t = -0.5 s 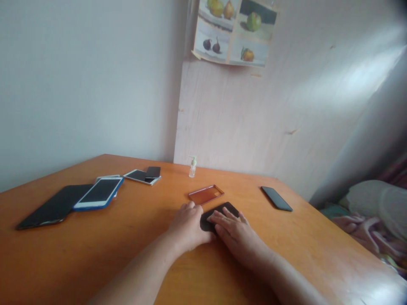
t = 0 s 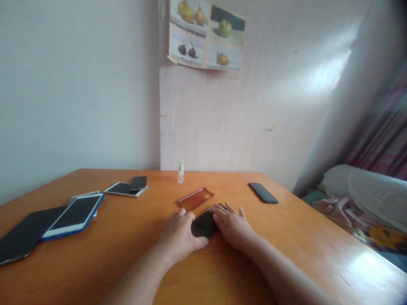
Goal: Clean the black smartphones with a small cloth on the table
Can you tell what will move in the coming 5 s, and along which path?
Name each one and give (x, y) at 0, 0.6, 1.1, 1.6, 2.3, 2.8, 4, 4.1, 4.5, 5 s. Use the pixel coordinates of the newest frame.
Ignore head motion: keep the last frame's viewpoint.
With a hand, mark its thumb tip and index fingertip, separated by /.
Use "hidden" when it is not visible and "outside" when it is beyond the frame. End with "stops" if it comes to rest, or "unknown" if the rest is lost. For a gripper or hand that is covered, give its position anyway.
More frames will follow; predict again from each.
small white cloth: hidden hidden hidden hidden (219, 220) (213, 231) (211, 225) (206, 231) (200, 228) (210, 230)
left hand: (204, 240)/(196, 226) (202, 237)/(195, 218) (204, 238)/(197, 225) (206, 239)/(198, 225) (206, 241)/(199, 225) (207, 240)/(199, 224) (207, 242)/(200, 225) (207, 240)/(199, 222) (205, 237)/(196, 212) (207, 243)/(199, 222)
right hand: (215, 217)/(209, 211) (207, 221)/(202, 213) (208, 230)/(199, 221) (206, 241)/(196, 230) (220, 232)/(214, 220) (224, 243)/(210, 234) (216, 232)/(207, 230) (213, 237)/(202, 239) (206, 233)/(198, 235) (215, 234)/(205, 231)

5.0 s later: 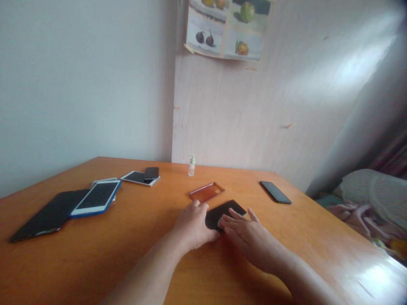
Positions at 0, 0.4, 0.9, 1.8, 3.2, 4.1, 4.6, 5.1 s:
small white cloth: (221, 223) (219, 219) (225, 220) (226, 210) (233, 211) hidden hidden (234, 215)
right hand: (227, 227)/(216, 224) (225, 230)/(216, 220) (231, 231)/(223, 220) (229, 221)/(225, 211) (234, 224)/(231, 211) (232, 215)/(230, 205) (233, 217)/(232, 206) (232, 229)/(232, 214)

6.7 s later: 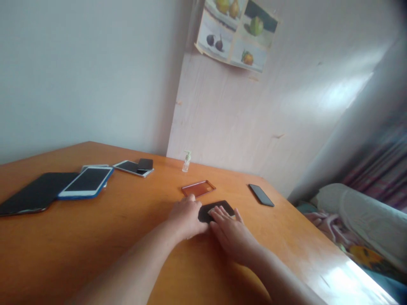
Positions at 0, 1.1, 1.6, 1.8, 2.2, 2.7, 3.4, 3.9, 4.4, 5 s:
small white cloth: (211, 213) hidden hidden hidden hidden (223, 211) (214, 218) (225, 209) (226, 205) (213, 207)
left hand: (209, 225)/(199, 214) (207, 225)/(199, 214) (202, 220)/(201, 200) (202, 219)/(201, 199) (202, 220)/(201, 200) (205, 229)/(203, 212) (201, 226)/(203, 213) (206, 226)/(201, 212) stops
right hand: (215, 220)/(211, 210) (213, 213)/(207, 206) (204, 217)/(196, 210) (203, 215)/(196, 208) (200, 216)/(194, 210) (224, 218)/(220, 211) (216, 226)/(210, 218) (225, 217)/(222, 210) (223, 213)/(219, 206) (219, 216)/(210, 214)

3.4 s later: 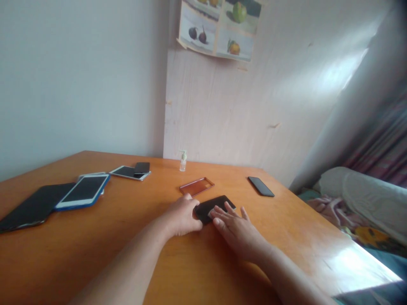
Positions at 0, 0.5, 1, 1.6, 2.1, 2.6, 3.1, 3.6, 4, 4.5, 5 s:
small white cloth: (212, 214) (224, 205) (224, 200) (211, 204) (226, 204) (222, 205) (222, 204) (226, 200) (230, 201) (229, 193) (231, 194)
left hand: (201, 224)/(202, 211) (206, 223)/(200, 210) (207, 222)/(200, 210) (208, 221)/(199, 211) (209, 221)/(199, 208) (210, 220)/(199, 208) (208, 220)/(203, 203) (211, 218)/(206, 199) stops
right hand: (214, 222)/(209, 215) (224, 213)/(221, 206) (221, 209)/(218, 202) (217, 212)/(209, 211) (227, 200)/(226, 201) (224, 203)/(222, 205) (223, 201)/(223, 202) (227, 197)/(223, 194) (228, 197)/(227, 197) (229, 192)/(231, 197) (230, 194)/(231, 198)

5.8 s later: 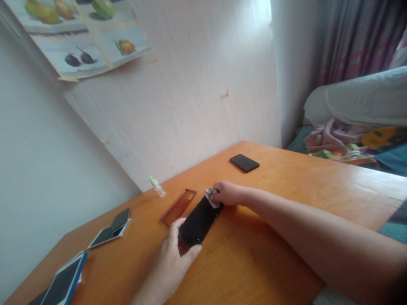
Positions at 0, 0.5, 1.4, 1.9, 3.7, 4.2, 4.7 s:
small white cloth: (212, 197) (207, 204) (206, 204) (211, 202) hidden (202, 210) (205, 216)
left hand: (195, 244)/(186, 221) (195, 244)/(185, 221) (200, 252)/(190, 223) (209, 253)/(192, 228) (202, 255)/(190, 233) (199, 252)/(187, 225) (193, 250)/(186, 222)
right hand: (210, 200)/(215, 200) (206, 207)/(214, 199) (205, 205)/(217, 201) (209, 206)/(219, 204) unknown

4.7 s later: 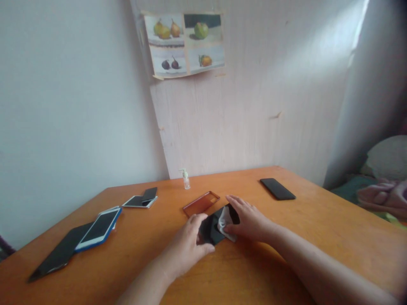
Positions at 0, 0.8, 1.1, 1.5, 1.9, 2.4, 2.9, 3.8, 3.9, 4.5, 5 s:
black smartphone: (218, 225) (220, 214) (216, 213) (218, 213) (218, 215) (219, 214) (221, 214) (222, 215) (223, 215) (227, 217) (229, 218)
small white cloth: (226, 222) (225, 205) (223, 204) (223, 209) (221, 213) (217, 210) (215, 212) (216, 211) (213, 216) stops
left hand: (211, 247)/(210, 219) (204, 194)/(205, 195) (187, 192)/(203, 194) (183, 192)/(202, 195) (184, 192)/(203, 196) (183, 194)/(202, 197) (184, 193)/(203, 198) (186, 193)/(205, 198) (187, 193)/(205, 198) (189, 193)/(209, 199) (190, 192)/(211, 199)
right hand: (227, 229)/(225, 200) (225, 206)/(226, 208) (223, 207)/(226, 204) (225, 210)/(225, 212) (225, 213)/(225, 213) (223, 220)/(214, 209) (217, 230)/(212, 219) (221, 224)/(213, 207) (219, 226)/(211, 209) (216, 222)/(210, 213) (217, 221)/(210, 211)

